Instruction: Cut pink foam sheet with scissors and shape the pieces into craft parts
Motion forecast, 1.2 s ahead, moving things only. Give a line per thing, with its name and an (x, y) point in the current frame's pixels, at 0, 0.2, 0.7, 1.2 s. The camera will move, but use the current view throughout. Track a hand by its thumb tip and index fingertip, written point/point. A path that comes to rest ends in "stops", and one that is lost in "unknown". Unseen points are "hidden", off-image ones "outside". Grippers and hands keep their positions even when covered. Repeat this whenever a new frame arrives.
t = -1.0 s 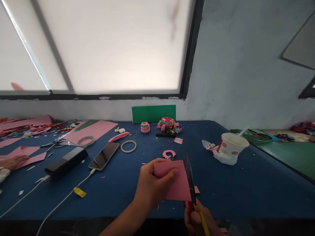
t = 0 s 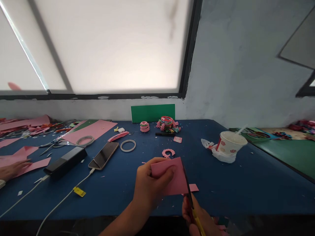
scissors with red and yellow handles: (190, 199) (190, 199) (189, 199) (192, 192)
right hand: (180, 196)/(177, 211) (178, 200)/(173, 207) (179, 200)/(175, 210) (183, 201)/(186, 202)

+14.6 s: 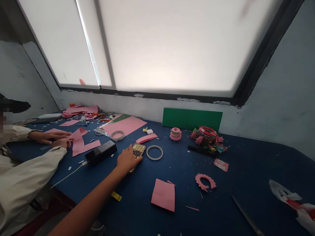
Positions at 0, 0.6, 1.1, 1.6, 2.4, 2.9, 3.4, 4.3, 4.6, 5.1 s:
left hand: (141, 156)/(133, 145) (146, 155)/(138, 144) (220, 200)/(226, 200) (216, 196)/(218, 195) (212, 199)/(215, 198) (212, 190)/(213, 194) (213, 194)/(215, 191) (213, 196)/(216, 191) (214, 197)/(215, 193) (208, 182)/(209, 187)

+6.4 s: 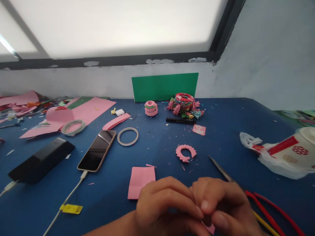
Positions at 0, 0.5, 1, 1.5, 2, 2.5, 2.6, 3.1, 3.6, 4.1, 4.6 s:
black power bank: (42, 161) (42, 161) (42, 161) (42, 161) (42, 161) (42, 161) (42, 161) (42, 161) (36, 164) (40, 164) (36, 170)
left hand: outside/(206, 221) outside/(198, 213) (213, 234)/(197, 211) (209, 226)/(194, 207) (207, 222)/(193, 204) (209, 225)/(194, 206) (211, 225)/(195, 206) (203, 204)/(190, 196) (56, 164)/(40, 154) (39, 175)/(22, 167) (33, 183)/(23, 170)
right hand: (213, 219)/(208, 216) outside outside/(208, 234) outside/(202, 234) outside/(202, 232) outside/(203, 235) outside/(204, 234) (196, 204)/(202, 209) (188, 176)/(183, 182) (186, 176)/(183, 184) (180, 186)/(178, 195)

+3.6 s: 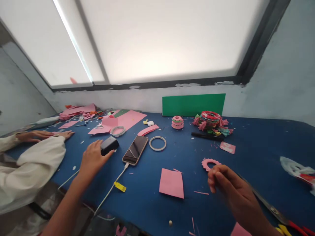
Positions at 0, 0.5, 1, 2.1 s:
left hand: (115, 150)/(106, 142) (103, 156)/(94, 149) (102, 159)/(98, 150) (102, 160)/(95, 150)
right hand: (216, 172)/(211, 178) (214, 172)/(211, 181) (209, 178)/(207, 189) (212, 176)/(208, 194)

